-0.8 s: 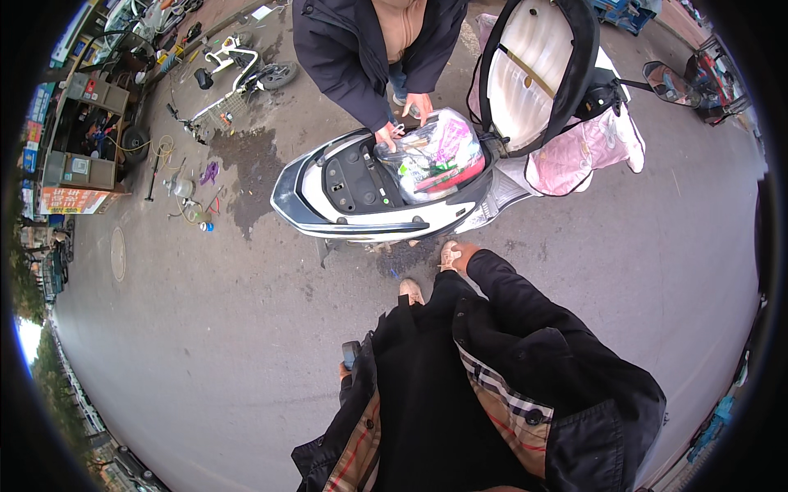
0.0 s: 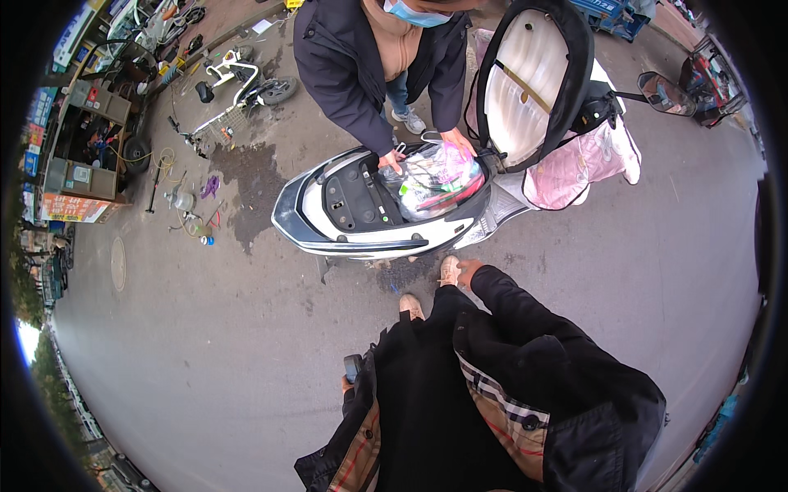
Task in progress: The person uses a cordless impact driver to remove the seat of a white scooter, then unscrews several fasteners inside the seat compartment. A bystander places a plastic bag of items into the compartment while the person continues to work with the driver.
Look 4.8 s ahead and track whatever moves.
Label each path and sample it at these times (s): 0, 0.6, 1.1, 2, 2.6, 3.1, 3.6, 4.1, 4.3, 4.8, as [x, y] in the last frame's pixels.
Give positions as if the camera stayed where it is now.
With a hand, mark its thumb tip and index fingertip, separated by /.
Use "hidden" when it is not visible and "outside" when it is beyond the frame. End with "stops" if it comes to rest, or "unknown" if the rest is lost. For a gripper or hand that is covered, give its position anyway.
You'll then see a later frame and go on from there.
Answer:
cordless impact driver: [353, 368] [353, 370] [355, 373] [406, 401] [394, 391] [381, 391] [379, 385] [388, 387] [388, 385] [373, 369]
left hand: [357, 367]/[349, 365] [359, 371]/[348, 368] [362, 375]/[351, 371] [418, 404]/[399, 414] [405, 396]/[387, 403] [391, 397]/[372, 401] [388, 392]/[368, 398] [398, 394]/[380, 399] [399, 394]/[379, 399] [383, 375]/[363, 380]
right hand: [456, 279]/[455, 269] [458, 283]/[455, 274] [457, 277]/[459, 268] [417, 211]/[407, 201] [438, 187]/[443, 162] [436, 205]/[446, 178] [444, 169]/[457, 145] [440, 189]/[449, 166] [439, 189]/[449, 166] [461, 250]/[473, 229]

